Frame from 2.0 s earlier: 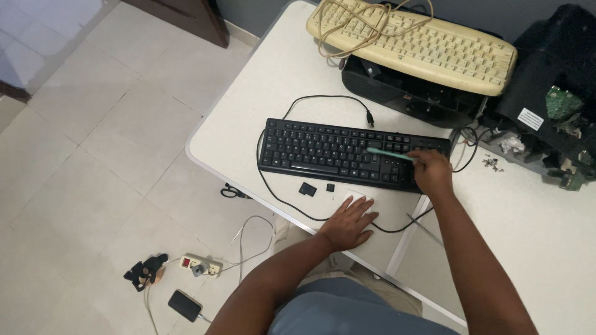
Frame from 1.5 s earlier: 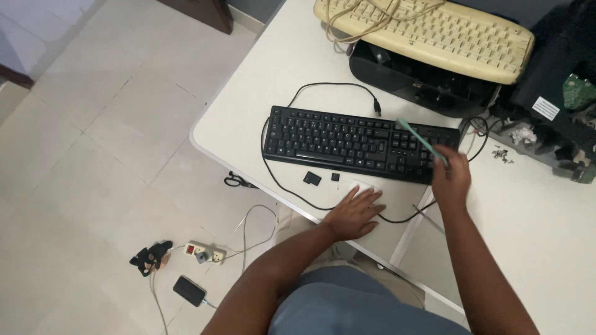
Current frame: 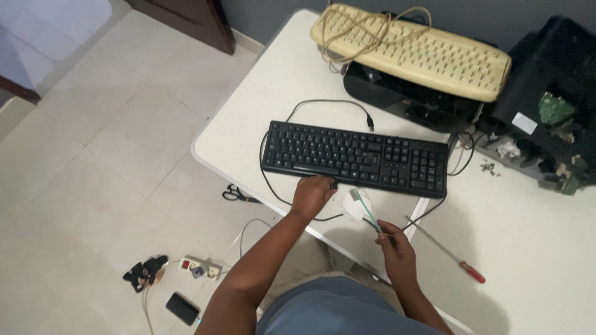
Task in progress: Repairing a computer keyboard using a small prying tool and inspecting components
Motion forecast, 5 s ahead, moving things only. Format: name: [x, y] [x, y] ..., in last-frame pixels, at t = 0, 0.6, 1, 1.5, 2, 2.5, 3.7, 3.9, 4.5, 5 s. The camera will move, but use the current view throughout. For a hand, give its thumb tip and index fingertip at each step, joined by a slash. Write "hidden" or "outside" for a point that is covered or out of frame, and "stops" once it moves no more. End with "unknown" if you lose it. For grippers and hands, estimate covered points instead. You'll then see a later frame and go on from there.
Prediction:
green toothbrush: [370, 215] [343, 185] [346, 190] [350, 192] [371, 193] [368, 202] [377, 197] [368, 203] [390, 198] [377, 200]
small black square keycap: [332, 185] [315, 160] [319, 164] [326, 165] [331, 170] [331, 175] [334, 176] [333, 174] [337, 175] [341, 175]
left hand: [333, 190]/[333, 180] [312, 168]/[318, 150] [316, 171]/[320, 154] [322, 172]/[325, 153] [325, 177]/[329, 159] [327, 180]/[330, 164] [331, 182]/[330, 168] [328, 180]/[332, 166] [332, 180]/[338, 167] [336, 180]/[341, 167]
right hand: [384, 235]/[381, 222] [368, 217]/[360, 196] [367, 224]/[361, 200] [370, 228]/[364, 202] [389, 232]/[383, 208] [394, 233]/[385, 210] [398, 231]/[391, 213] [397, 235]/[390, 217] [411, 237]/[407, 216] [400, 238]/[393, 215]

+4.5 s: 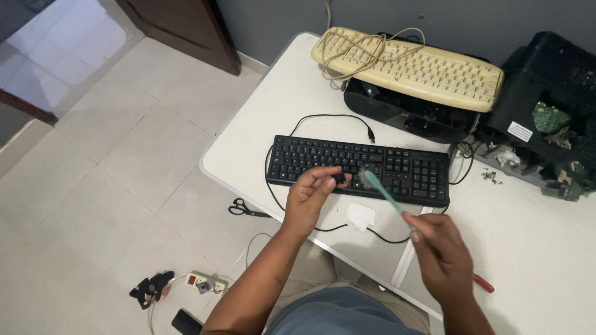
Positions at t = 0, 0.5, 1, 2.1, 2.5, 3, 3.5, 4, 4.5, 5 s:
green toothbrush: [390, 200] [378, 202] [368, 205] [376, 200] [398, 196] [393, 199] [390, 202] [378, 208] [385, 202] [379, 206]
left hand: [334, 183]/[340, 171] [338, 184]/[343, 171] [337, 182]/[342, 171] [337, 178]/[341, 168] [331, 174]/[336, 166] [339, 180]/[342, 169] [347, 185]/[349, 173] stops
right hand: [412, 237]/[406, 216] [401, 238]/[393, 216] [395, 238]/[386, 217] [392, 238]/[383, 216] [410, 233]/[400, 216] [410, 236]/[402, 215] [411, 237]/[403, 217] [403, 240]/[393, 221] [406, 237]/[398, 217] [402, 240]/[392, 220]

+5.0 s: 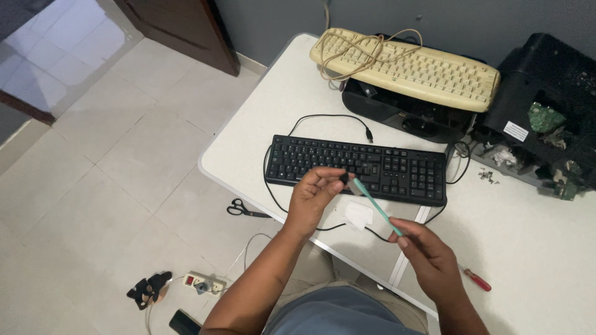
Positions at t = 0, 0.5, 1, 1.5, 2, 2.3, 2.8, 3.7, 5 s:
green toothbrush: [378, 207] [375, 209] [386, 205] [386, 208] [385, 208] [438, 186] [388, 183] [384, 181] [387, 170]
small black square keycap: [345, 178] [346, 178] [349, 179] [350, 184] [351, 186] [349, 196] [351, 214] stops
left hand: [342, 185]/[343, 174] [342, 184]/[344, 173] [344, 185]/[346, 174] [346, 189]/[348, 177] [348, 192]/[349, 179] [344, 199]/[347, 190] [349, 215]/[350, 206] [352, 219]/[335, 192] [352, 218]/[339, 195]
right hand: [401, 241]/[392, 221] [398, 241]/[388, 221] [407, 241]/[397, 220] [407, 243]/[398, 223] [414, 240]/[404, 220] [446, 214]/[444, 197] [400, 204]/[396, 190] [393, 204]/[387, 188] [408, 183]/[393, 172]

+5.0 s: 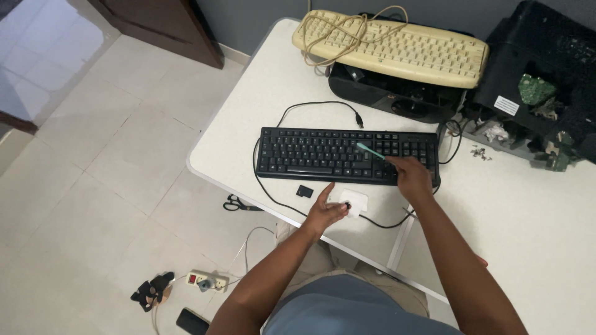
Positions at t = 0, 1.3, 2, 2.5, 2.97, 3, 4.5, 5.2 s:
green toothbrush: [379, 155] [383, 159] [391, 166] [383, 178] [385, 186] [383, 187] [373, 169] [375, 173]
right hand: [400, 168]/[385, 158] [411, 163]/[392, 157] [411, 178]/[397, 169] [391, 193]/[389, 178] [389, 191]/[391, 186] [389, 192]/[389, 186] [370, 195]/[371, 181] [375, 198]/[375, 184]

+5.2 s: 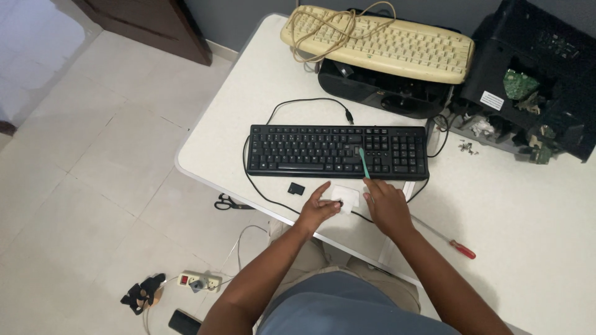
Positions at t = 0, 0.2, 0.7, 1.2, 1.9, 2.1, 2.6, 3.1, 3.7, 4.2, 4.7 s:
green toothbrush: [366, 169] [372, 168] [364, 163] [369, 165] [368, 166] [365, 169] [369, 167] [374, 175] stops
right hand: [366, 194]/[366, 180] [374, 184]/[369, 172] [371, 186]/[364, 174] [374, 184]/[368, 172] [374, 182]/[368, 170] [372, 185]/[366, 173] [375, 182]/[370, 171] [382, 190]/[377, 177] stops

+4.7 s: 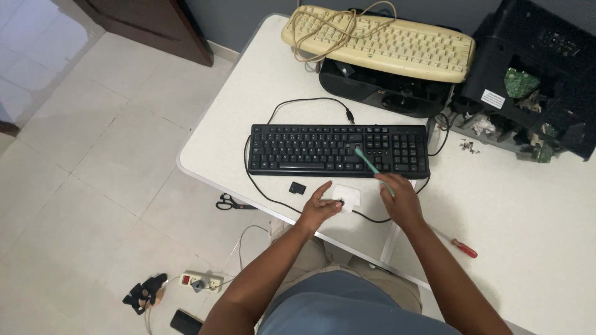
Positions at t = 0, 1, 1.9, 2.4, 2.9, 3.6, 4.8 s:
green toothbrush: [374, 170] [375, 171] [373, 164] [374, 163] [372, 159] [418, 159] [410, 143]
black wired keyboard: [339, 151] [339, 151] [339, 151] [339, 151] [339, 151] [339, 151] [325, 142]
left hand: [342, 204]/[330, 185] [342, 204]/[331, 184] [341, 204]/[330, 184] [342, 204]/[331, 185] [342, 204]/[333, 186] [298, 176]/[281, 159] [253, 158]/[236, 149]
right hand: [385, 186]/[376, 177] [383, 185]/[376, 175] [383, 176]/[375, 168] [382, 177]/[375, 168] [382, 173]/[374, 165] [419, 189]/[417, 175] [405, 171]/[405, 155]

